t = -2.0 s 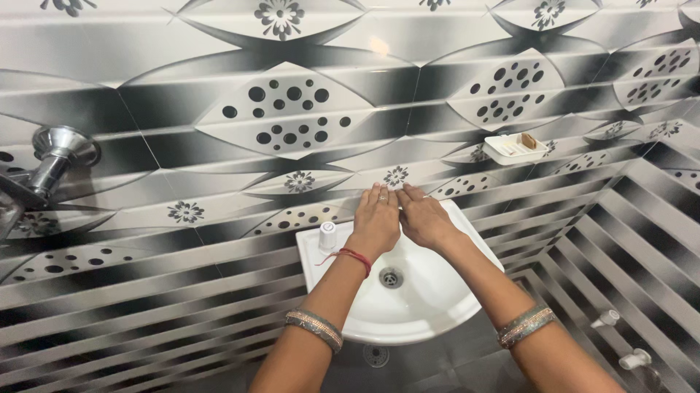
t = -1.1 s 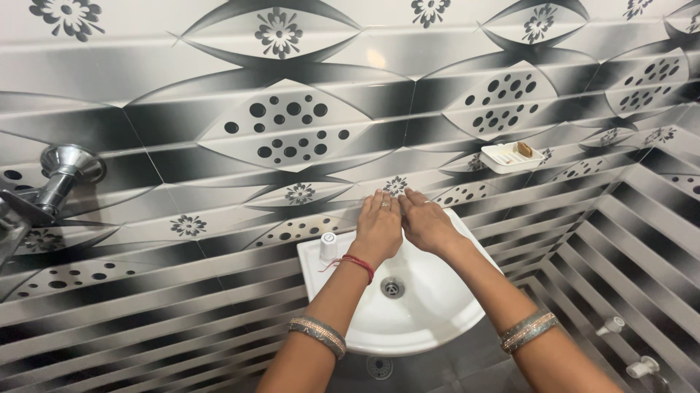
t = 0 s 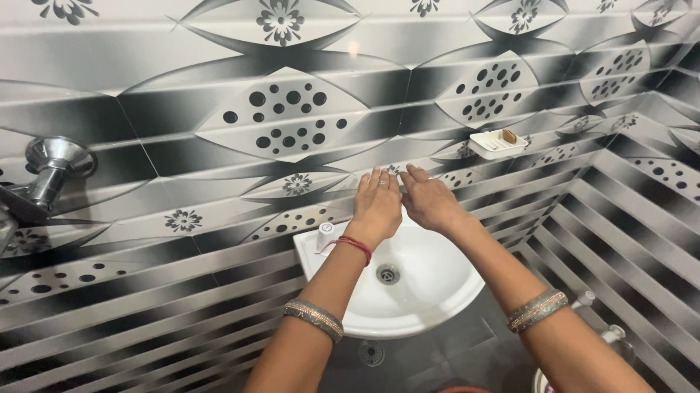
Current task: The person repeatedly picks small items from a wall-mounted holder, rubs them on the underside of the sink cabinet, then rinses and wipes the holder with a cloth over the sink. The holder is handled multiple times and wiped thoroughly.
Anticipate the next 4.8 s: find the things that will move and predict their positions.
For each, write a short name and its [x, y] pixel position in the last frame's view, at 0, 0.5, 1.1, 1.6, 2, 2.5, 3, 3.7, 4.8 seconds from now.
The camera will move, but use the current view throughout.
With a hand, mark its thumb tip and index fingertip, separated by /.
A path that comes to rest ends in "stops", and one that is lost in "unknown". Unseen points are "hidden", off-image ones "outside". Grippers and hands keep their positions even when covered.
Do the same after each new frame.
yellow-brown soap piece: [509, 136] [509, 136] [509, 136] [509, 136] [509, 136] hidden hidden [528, 103] [368, 8]
left hand: [397, 197]/[390, 174] [412, 185]/[403, 165] [480, 153]/[467, 130] [491, 151]/[495, 127] [497, 142]/[502, 122] [495, 145]/[500, 124] [498, 144]/[503, 121] [489, 132]/[497, 113] [359, 72]/[348, 7]
right hand: [404, 198]/[405, 173] [415, 187]/[420, 162] [486, 145]/[493, 124] [544, 136]/[545, 125] [530, 136]/[530, 124] [515, 137]/[523, 131] [517, 135]/[522, 137] [530, 103]/[534, 99] [383, 18]/outside

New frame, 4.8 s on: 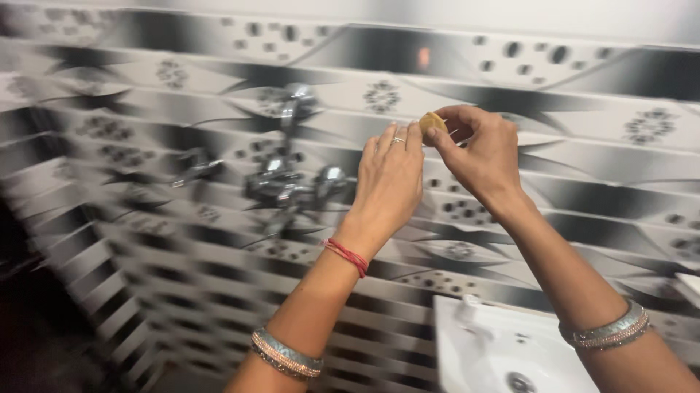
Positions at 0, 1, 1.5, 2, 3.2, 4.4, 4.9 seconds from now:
yellow-brown soap piece: [430, 123] [123, 232] [17, 359] outside outside hidden hidden
left hand: [416, 159]/[413, 122] [120, 275]/[102, 237] outside outside outside outside [37, 357]/[28, 316]
right hand: [433, 130]/[436, 116] [127, 239]/[125, 222] [17, 364]/[13, 349] outside outside outside [54, 322]/[53, 315]

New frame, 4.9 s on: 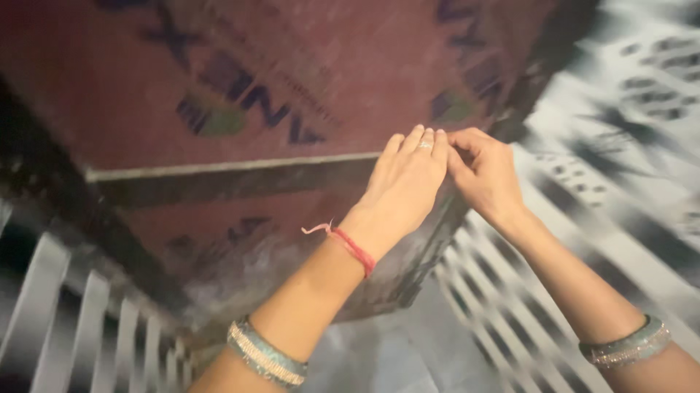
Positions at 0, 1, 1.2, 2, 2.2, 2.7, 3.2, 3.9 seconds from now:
left hand: [421, 174]/[437, 129] outside outside unknown
right hand: [444, 149]/[441, 141] outside outside unknown

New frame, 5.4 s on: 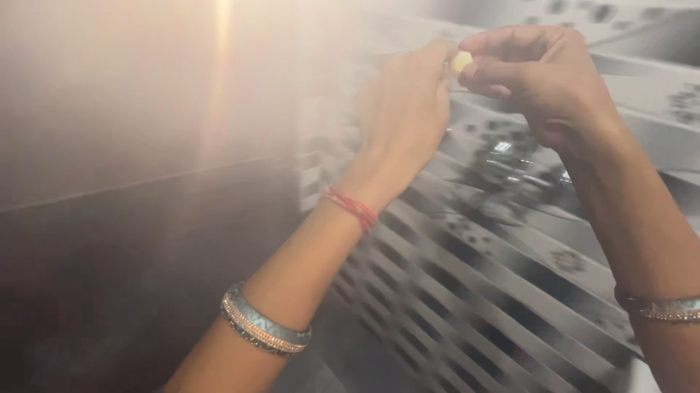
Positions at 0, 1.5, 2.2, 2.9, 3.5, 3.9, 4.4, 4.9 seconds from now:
small cream soap piece: [460, 62] [60, 206] [144, 280] [147, 289] [100, 283] hidden hidden hidden
left hand: [443, 73]/[449, 61] [58, 223]/[55, 210] [111, 293]/[112, 282] [126, 293]/[119, 283] [120, 254]/[121, 243] [104, 214]/[109, 204] [98, 122]/[109, 122] [221, 49]/[220, 59]
right hand: [470, 74]/[468, 52] [86, 210]/[82, 202] [149, 281]/[150, 278] [153, 285]/[150, 285] [125, 238]/[121, 236] [112, 203]/[107, 199] [118, 117]/[116, 111] [246, 39]/[250, 31]

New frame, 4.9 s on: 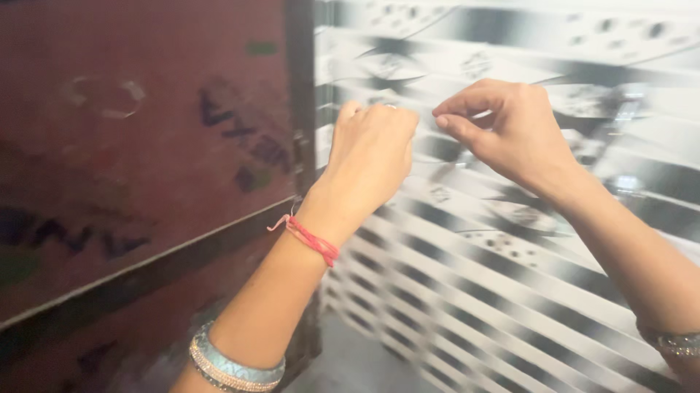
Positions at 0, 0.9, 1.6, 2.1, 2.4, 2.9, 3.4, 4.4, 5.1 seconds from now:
left hand: [407, 131]/[404, 139] outside outside outside outside outside outside outside outside
right hand: [443, 119]/[440, 112] outside outside outside outside outside outside outside outside

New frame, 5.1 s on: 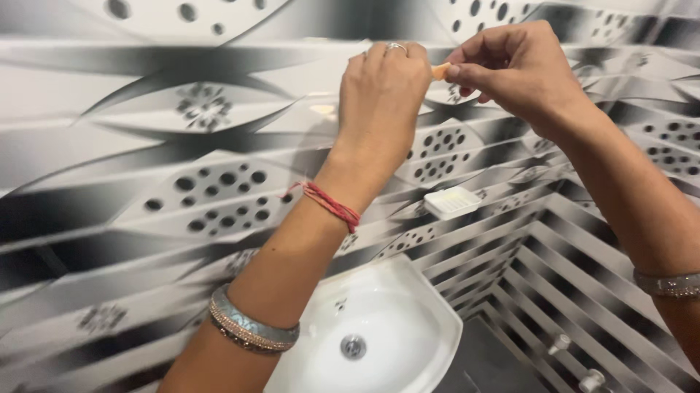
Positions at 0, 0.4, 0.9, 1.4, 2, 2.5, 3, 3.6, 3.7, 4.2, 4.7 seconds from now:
small orange soap sliver: [440, 71] [369, 117] [185, 307] hidden hidden hidden outside outside outside hidden hidden
left hand: [396, 93]/[410, 66] [332, 168]/[344, 133] [147, 362]/[148, 354] unknown
right hand: [451, 72]/[451, 70] [384, 117]/[379, 115] [212, 299]/[201, 285] unknown

